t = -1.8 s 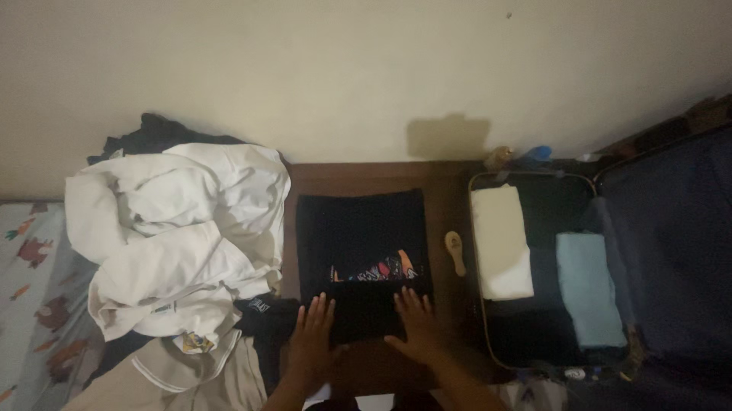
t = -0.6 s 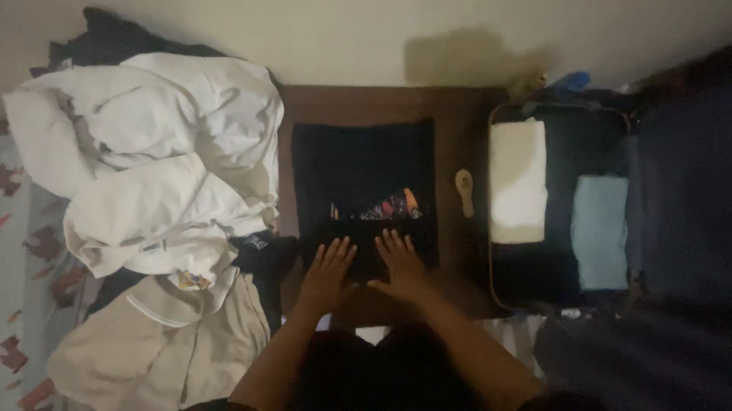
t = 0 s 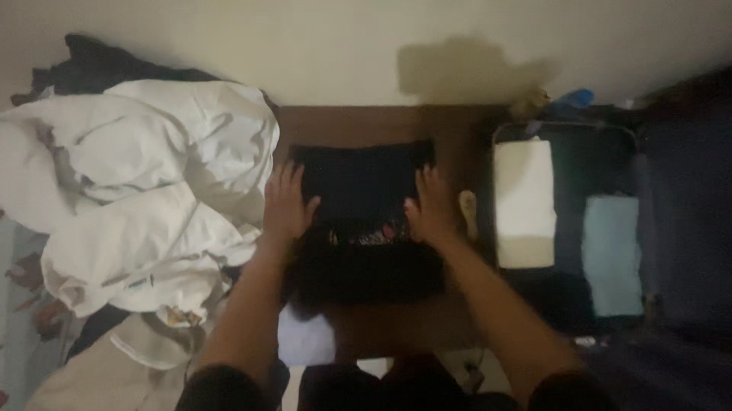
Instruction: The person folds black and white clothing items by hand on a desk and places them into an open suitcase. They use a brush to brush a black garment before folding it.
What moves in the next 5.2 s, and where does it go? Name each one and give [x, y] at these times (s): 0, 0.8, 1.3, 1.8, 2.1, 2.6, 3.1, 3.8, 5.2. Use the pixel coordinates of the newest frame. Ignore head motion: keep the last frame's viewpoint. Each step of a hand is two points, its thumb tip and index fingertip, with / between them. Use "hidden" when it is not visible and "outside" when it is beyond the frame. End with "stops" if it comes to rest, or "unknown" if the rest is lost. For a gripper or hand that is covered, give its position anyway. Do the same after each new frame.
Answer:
black printed T-shirt: [363, 223] [369, 239] [361, 239] [360, 244] [365, 246] [367, 244] [369, 244] [366, 246] [353, 244]
left hand: [321, 198]/[299, 165] [328, 194]/[330, 187] [355, 238]/[341, 204] [343, 237]/[310, 201] [360, 256]/[349, 212] [316, 245]/[296, 237] [304, 243]/[297, 242] [301, 259]/[298, 255] [348, 326]/[350, 296]
right hand: [408, 201]/[422, 171] [410, 190]/[404, 176] [369, 235]/[376, 200] [383, 226]/[402, 194] [390, 230]/[405, 199] [431, 225]/[438, 224] [437, 225]/[440, 223] [430, 232]/[436, 230] [391, 317]/[373, 298]

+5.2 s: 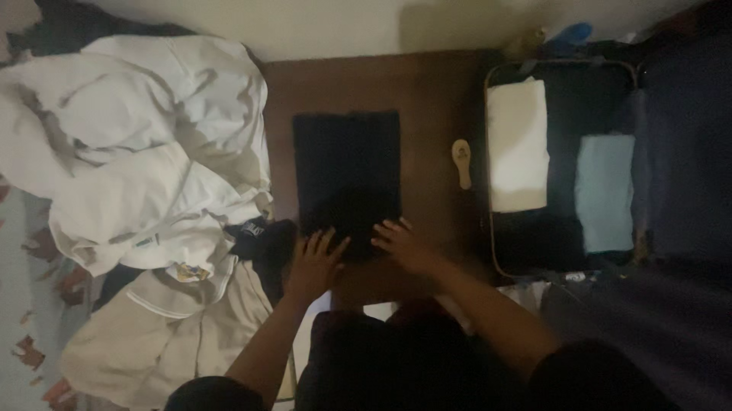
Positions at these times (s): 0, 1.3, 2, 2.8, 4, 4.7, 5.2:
black printed T-shirt: [348, 185] [352, 171] [353, 171] [351, 175] [350, 176] [344, 180] [349, 175]
left hand: [344, 265]/[346, 235] [320, 211]/[316, 210] [381, 232]/[370, 192] [332, 227]/[337, 194] [311, 182]/[281, 173] [310, 193]/[284, 176] [307, 170]/[290, 166]
right hand: [388, 258]/[369, 239] [399, 178]/[411, 176] [391, 177]/[404, 172] [384, 230]/[374, 195] [416, 163]/[418, 163] [379, 191]/[389, 155] [384, 165]/[393, 155]

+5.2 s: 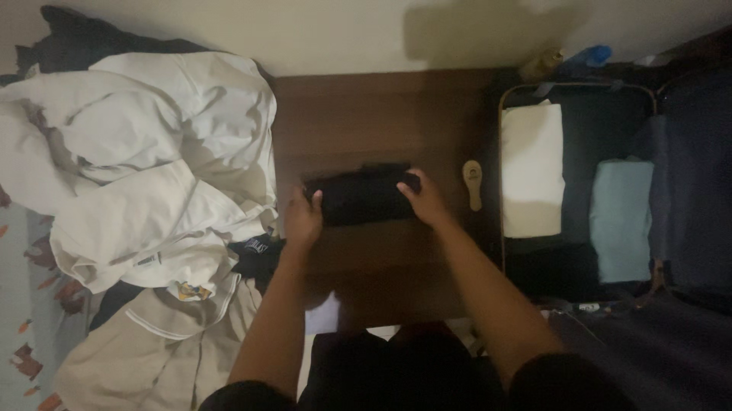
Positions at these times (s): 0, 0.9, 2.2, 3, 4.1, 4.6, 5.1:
black printed T-shirt: [361, 195] [360, 198] [410, 249] [562, 165] [574, 172] [571, 171] [573, 166]
left hand: [320, 191]/[303, 186] [365, 212]/[340, 176] [386, 220]/[366, 203] [670, 123]/[655, 104] [679, 164]/[691, 122] [670, 152]/[677, 118] [667, 164]/[685, 127]
right hand: [397, 186]/[405, 176] [367, 214]/[374, 178] [466, 276]/[471, 251] [643, 222]/[645, 221] [615, 202]/[663, 188] [612, 205]/[642, 180] [616, 204]/[653, 179]

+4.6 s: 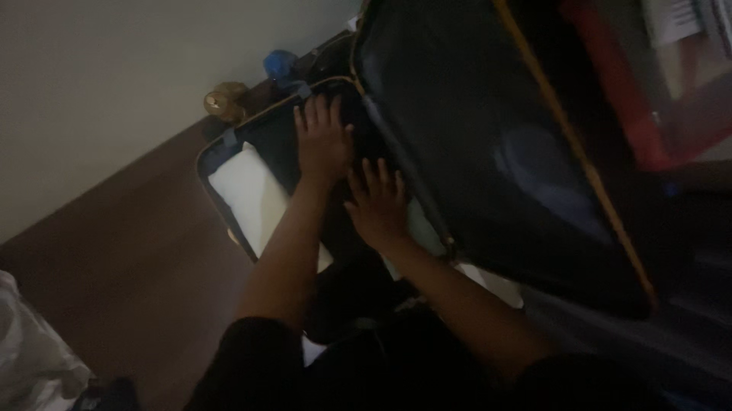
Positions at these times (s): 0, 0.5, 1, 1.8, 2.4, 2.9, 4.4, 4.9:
black printed T-shirt: [349, 158] [345, 154] [346, 157] [350, 163] [347, 162] [321, 153] stops
left hand: [351, 126]/[333, 95] [351, 141]/[335, 104] [355, 144]/[338, 105] [359, 150]/[340, 114] [365, 144]/[344, 103] [380, 263]/[387, 225] outside outside
right hand: [344, 201]/[350, 164] [344, 200]/[355, 158] [340, 195]/[359, 157] [339, 203]/[373, 164] [344, 212]/[374, 168] [379, 266]/[378, 246] outside outside

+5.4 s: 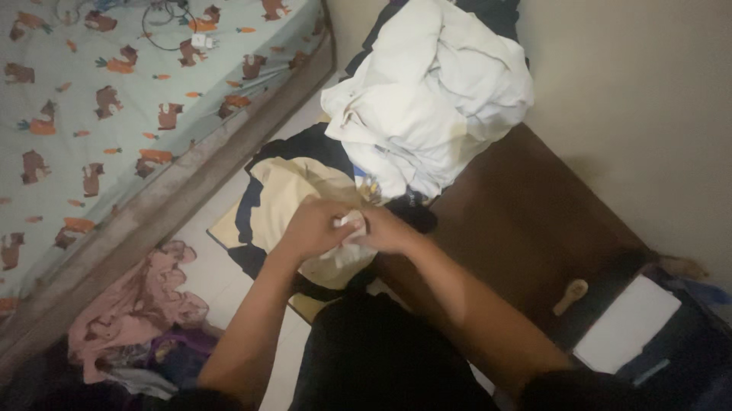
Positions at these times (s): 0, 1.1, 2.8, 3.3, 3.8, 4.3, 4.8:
beige polo shirt: [309, 223] [428, 87] [476, 103] stops
dark navy garment: [292, 154] [330, 216] [640, 302] [504, 299] [509, 268] [550, 299] [568, 311]
left hand: [357, 226]/[350, 212] [339, 192]/[328, 192] [590, 306]/[577, 292] [459, 313]/[452, 305] [495, 300]/[470, 291] [594, 279]/[598, 273] [565, 236]/[559, 235]
right hand: [345, 239]/[341, 206] [442, 75]/[474, 32] outside [480, 356]/[479, 346] [492, 314]/[484, 310] [541, 330]/[523, 327] [651, 386]/[597, 345]

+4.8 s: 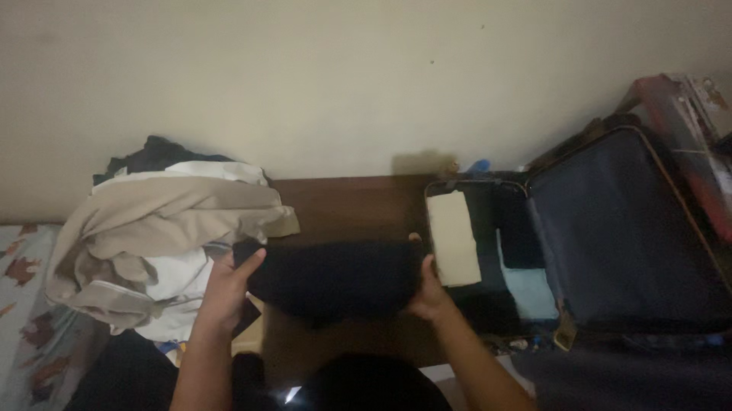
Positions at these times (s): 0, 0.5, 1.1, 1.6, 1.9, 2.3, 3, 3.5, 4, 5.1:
dark navy garment: [332, 280] [331, 260] [323, 243] [321, 243] [325, 251] [327, 233] [329, 249] [334, 201] [338, 217] [332, 255]
left hand: [261, 253]/[265, 254] [243, 246]/[249, 250] [172, 218]/[188, 216] [165, 218]/[175, 216] [162, 220]/[171, 230] [173, 212]/[182, 224] [170, 209]/[176, 213] [164, 188]/[153, 200] [168, 206]/[168, 184] [323, 210]/[302, 195]
right hand: [430, 256]/[398, 263] [435, 229]/[429, 223] [475, 210]/[485, 200] [478, 209]/[489, 205] [486, 203]/[496, 201] [475, 199]/[494, 201] [470, 205]/[468, 198] [499, 177]/[497, 166] [497, 167]/[503, 158] [370, 225]/[365, 179]

